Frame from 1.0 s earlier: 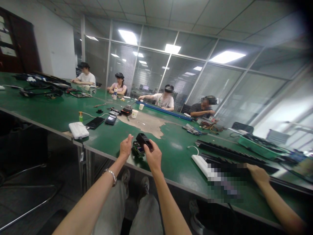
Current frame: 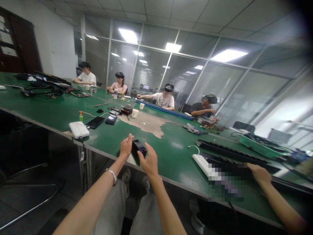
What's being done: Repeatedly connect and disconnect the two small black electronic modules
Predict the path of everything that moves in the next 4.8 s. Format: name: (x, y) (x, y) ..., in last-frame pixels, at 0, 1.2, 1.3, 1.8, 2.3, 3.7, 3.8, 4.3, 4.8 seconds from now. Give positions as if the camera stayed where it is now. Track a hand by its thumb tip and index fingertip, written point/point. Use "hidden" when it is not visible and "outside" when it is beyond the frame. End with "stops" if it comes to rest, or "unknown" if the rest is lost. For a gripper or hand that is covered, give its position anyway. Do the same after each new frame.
black plastic module casing: (140, 149) (152, 150) (152, 150) (152, 150) (152, 147) (143, 142) (143, 142) (141, 147) (142, 148)
right hand: (140, 152)/(145, 143) (152, 154)/(157, 145) (150, 155)/(156, 145) (150, 154)/(157, 147) (152, 153)/(159, 147) (144, 143)/(146, 140) (144, 143)/(146, 139) (142, 150)/(149, 141) (143, 152)/(149, 146)

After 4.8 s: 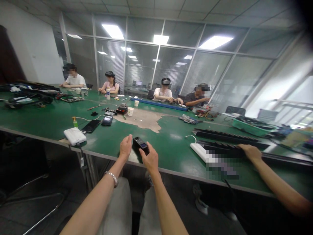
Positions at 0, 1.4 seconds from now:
black plastic module casing: (141, 146) (150, 144)
right hand: (142, 149)/(148, 142) (153, 147)/(157, 142)

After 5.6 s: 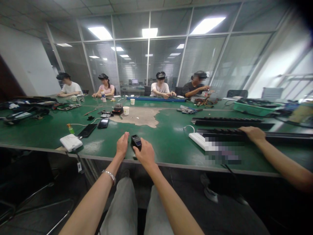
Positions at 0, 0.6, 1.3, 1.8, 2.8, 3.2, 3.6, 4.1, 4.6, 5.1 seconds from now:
black plastic module casing: (136, 142) (135, 141) (146, 140) (147, 139) (132, 142) (133, 143) (144, 137) (144, 141) (135, 136) (132, 144)
left hand: (126, 134)/(130, 134) (124, 134)/(129, 133) (125, 140)/(128, 137) stops
right hand: (136, 147)/(141, 139) (134, 144)/(139, 137) (145, 144)/(151, 137) (146, 142)/(151, 137) (132, 146)/(135, 139) (133, 147)/(135, 139) (144, 140)/(147, 133) (144, 146)/(147, 138) (136, 137)/(139, 132) (133, 148)/(134, 140)

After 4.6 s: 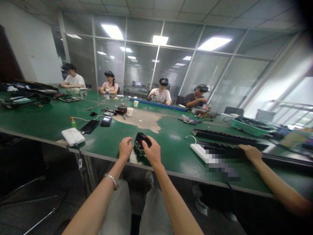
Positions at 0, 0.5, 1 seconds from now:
black plastic module casing: (143, 140) (139, 147) (139, 147)
right hand: (145, 141)/(147, 136) (140, 152)/(141, 143) (141, 152)/(141, 144)

